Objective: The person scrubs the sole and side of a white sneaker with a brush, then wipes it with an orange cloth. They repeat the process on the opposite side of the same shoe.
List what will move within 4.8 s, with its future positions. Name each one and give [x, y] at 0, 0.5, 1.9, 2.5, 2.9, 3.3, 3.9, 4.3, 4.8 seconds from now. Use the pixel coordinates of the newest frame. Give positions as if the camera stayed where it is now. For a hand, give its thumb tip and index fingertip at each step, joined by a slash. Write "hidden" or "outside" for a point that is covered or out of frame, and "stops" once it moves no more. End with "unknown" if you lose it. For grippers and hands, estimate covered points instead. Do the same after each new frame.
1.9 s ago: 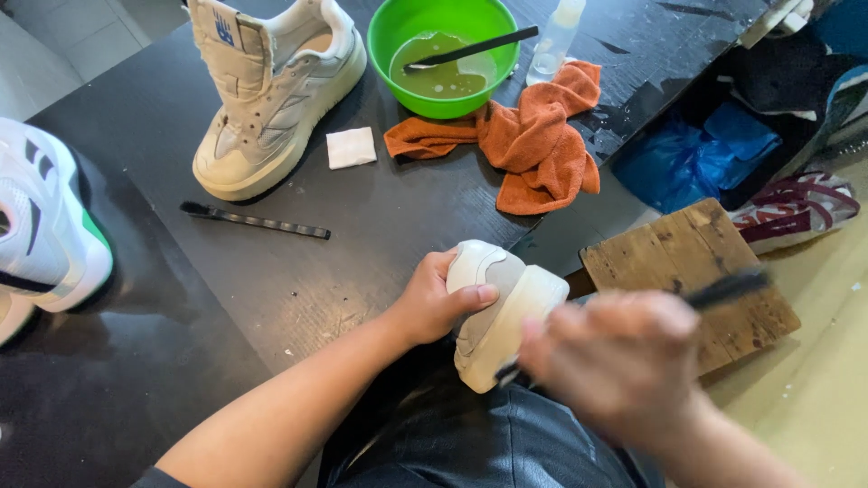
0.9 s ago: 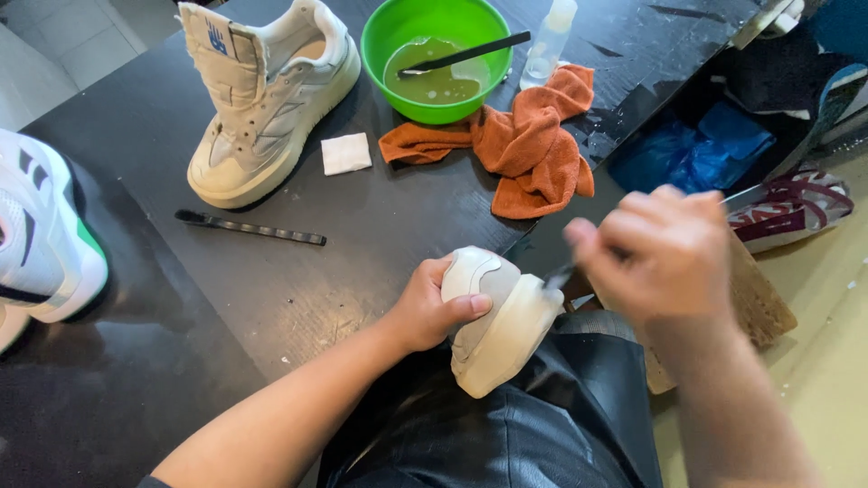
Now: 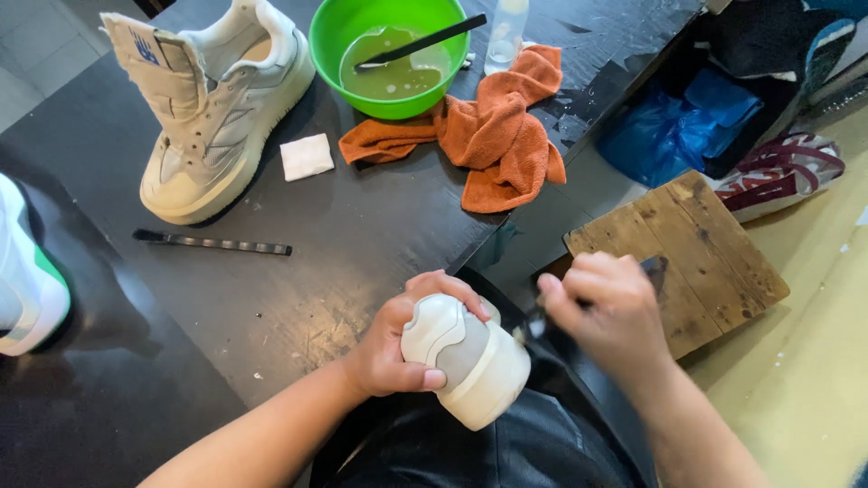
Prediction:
white and grey sneaker: [465, 358] [458, 361] [451, 345] stops
black brush with white bristles: [591, 297] [566, 292] [555, 315] [554, 313] [559, 295] [555, 317] [565, 285] [560, 288] [541, 322]
left hand: [442, 382]/[445, 329] [432, 380]/[467, 332] [429, 363]/[465, 314] [425, 358]/[462, 314] [423, 353]/[460, 312] [422, 353]/[463, 295] [428, 357]/[465, 303] stops
right hand: [538, 287]/[577, 323] [520, 279]/[551, 313] [543, 279]/[573, 324] [538, 279]/[556, 319] [543, 264]/[580, 302] [541, 275]/[568, 324] [522, 264]/[557, 299] [524, 268]/[552, 302] [500, 295]/[545, 336]

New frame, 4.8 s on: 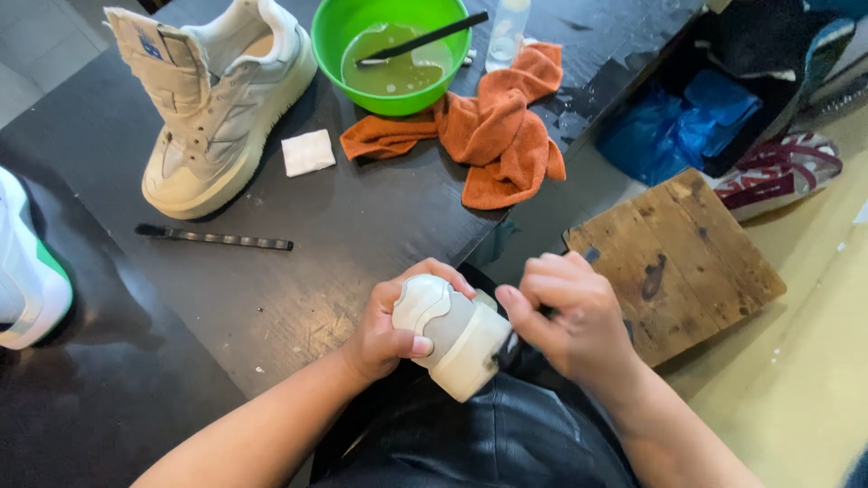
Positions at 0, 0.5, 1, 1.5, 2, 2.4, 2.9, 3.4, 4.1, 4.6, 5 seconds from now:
white and grey sneaker: [452, 335] [458, 339] [454, 334] [456, 334] [455, 324] [433, 272] [421, 279] [444, 286] [458, 291] stops
black brush with white bristles: [540, 314] [565, 269] [558, 290] [545, 274] [554, 251] [479, 39] [412, 52] stops
orange cloth: [488, 130] [488, 130] [488, 130] [488, 130] [488, 130] [488, 130] [488, 130] [492, 138] [432, 182] stops
left hand: [430, 346]/[465, 296] [435, 354]/[470, 299] [432, 348]/[466, 302] [434, 346]/[469, 296] [431, 337]/[465, 293] [324, 186]/[383, 167] [319, 182]/[370, 173] [404, 212]/[432, 225] [429, 241]/[439, 234] stops
right hand: [500, 288]/[544, 329] [520, 254]/[556, 285] [502, 275]/[541, 313] [493, 263]/[538, 292] [509, 233]/[544, 262] [448, 61]/[419, 48] [573, 124]/[590, 121] [534, 125]/[541, 112] [507, 232]/[482, 236] [477, 178]/[469, 191] [490, 191]/[474, 200]

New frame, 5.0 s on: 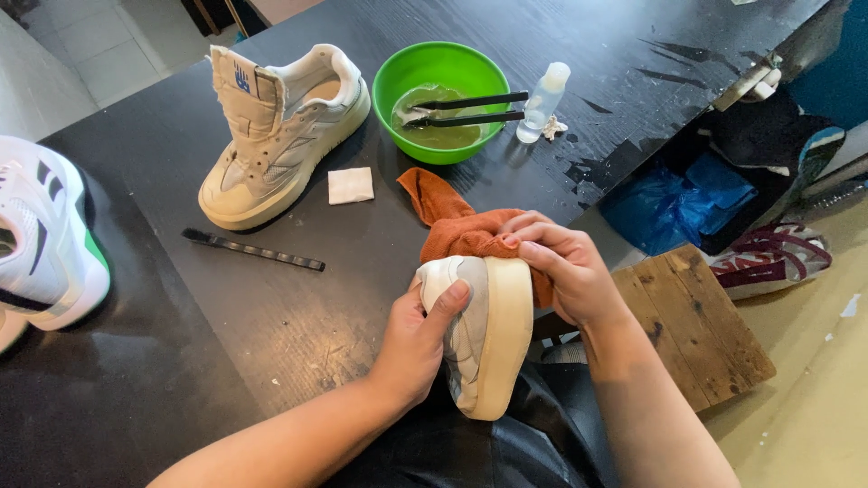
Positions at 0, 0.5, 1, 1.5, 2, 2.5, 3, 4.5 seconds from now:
white and grey sneaker: [481, 332] [490, 333] [478, 326] [480, 316] [496, 326] [491, 319] [475, 319] [374, 284]
orange cloth: [471, 233] [485, 239] [476, 223] [487, 206] [468, 236] [471, 236] [481, 238] [537, 178]
left hand: [460, 284]/[468, 274] [473, 312]/[480, 286] [453, 279]/[462, 273] [463, 243]/[476, 263] [482, 297]/[489, 273] [470, 311]/[485, 272] [443, 307]/[473, 276] [315, 267]/[386, 269]
right hand: [519, 244]/[503, 250] [548, 272]/[537, 280] [525, 259]/[510, 264] [503, 271]/[497, 272] [524, 260]/[511, 272] [514, 280]/[505, 283] [541, 272]/[527, 275] [538, 349]/[548, 248]

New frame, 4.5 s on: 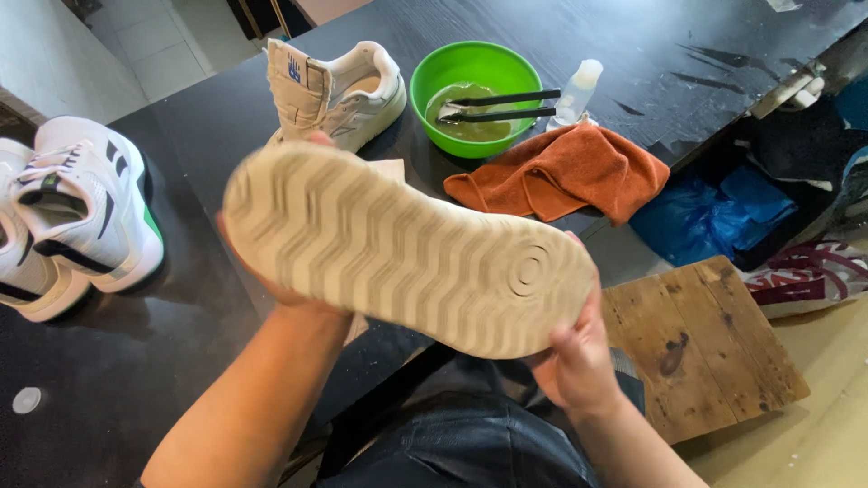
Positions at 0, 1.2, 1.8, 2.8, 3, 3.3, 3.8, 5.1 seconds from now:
white and grey sneaker: [407, 255] [500, 376] [447, 331] [435, 262] [437, 259] [436, 264] [433, 266] [388, 288]
orange cloth: [563, 172] [563, 172] [563, 172] [575, 168] [521, 169] [501, 171] [491, 178] [507, 180]
left hand: [363, 220]/[422, 232] [457, 360]/[468, 359] [399, 315]/[507, 360] [408, 241]/[444, 241] [412, 235]/[433, 230] [416, 237]/[423, 238] [413, 240]/[411, 238] [369, 259]/[419, 291]
right hand: [557, 328]/[571, 239] [600, 317]/[607, 221] [538, 247]/[535, 198] [620, 188]/[642, 179] [518, 204]/[531, 188] [482, 225]/[465, 226] [489, 244]/[464, 248] [519, 119]/[516, 107]

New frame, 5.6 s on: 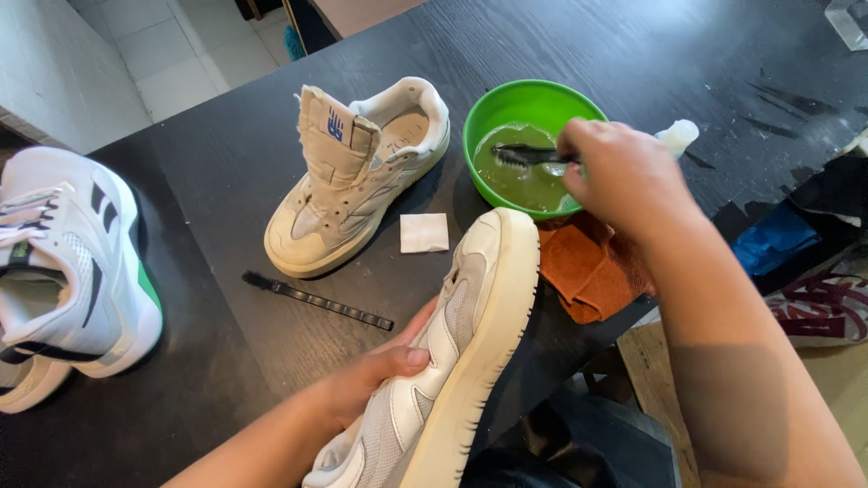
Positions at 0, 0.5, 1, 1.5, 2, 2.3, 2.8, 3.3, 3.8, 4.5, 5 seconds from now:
white and grey sneaker: [441, 363] [435, 379] [431, 402] [445, 409] [440, 423] stops
black brush with white bristles: [567, 156] [596, 177] [605, 201] [630, 203] [529, 447] [562, 413] [602, 358] [631, 324] [595, 354] [647, 329] [620, 335]
left hand: [422, 351]/[458, 295] [426, 342]/[469, 381] [424, 359]/[459, 394] [434, 364]/[467, 410] [433, 380]/[475, 335] [442, 385]/[472, 337] [442, 391]/[481, 340] [446, 385]/[488, 346] [448, 392]/[492, 353] [445, 388]/[485, 361] [425, 343]/[458, 348]
right hand: [575, 168]/[564, 155] [614, 199]/[595, 174] [622, 221]/[600, 198] [635, 217]/[623, 193] outside/[483, 470] [489, 444]/[514, 441] [521, 380]/[550, 371] [546, 344]/[569, 349] [536, 361]/[534, 382] [552, 354]/[581, 353] [542, 349]/[563, 346]

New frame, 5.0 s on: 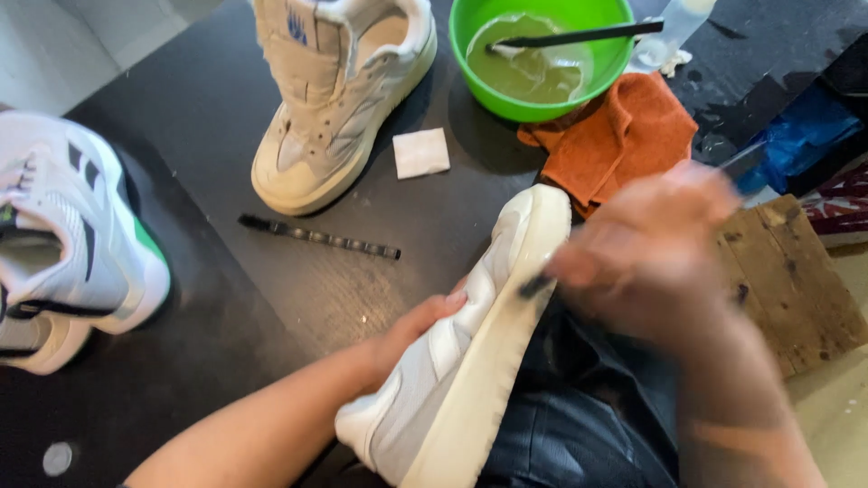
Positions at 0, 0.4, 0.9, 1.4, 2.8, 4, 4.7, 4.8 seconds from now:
white and grey sneaker: [464, 350] [469, 341] [462, 347] [456, 347] [451, 344] [446, 348] [457, 340] [457, 345]
black brush with white bristles: [643, 221] [631, 223] [544, 343] [644, 200] [560, 268] [531, 288] [599, 247] [649, 186]
left hand: [436, 269]/[471, 273] [403, 263]/[429, 274] [452, 299]/[487, 329] [450, 290]/[494, 275] [452, 295]/[495, 292] [454, 288]/[499, 277] [456, 294]/[499, 286] [454, 295]/[497, 279]
right hand: [555, 247]/[579, 244] [565, 224]/[585, 234] [499, 370]/[515, 365] [556, 222]/[582, 236] [489, 305]/[525, 317] [471, 330]/[506, 329] [529, 262]/[546, 273] [560, 197]/[592, 229]

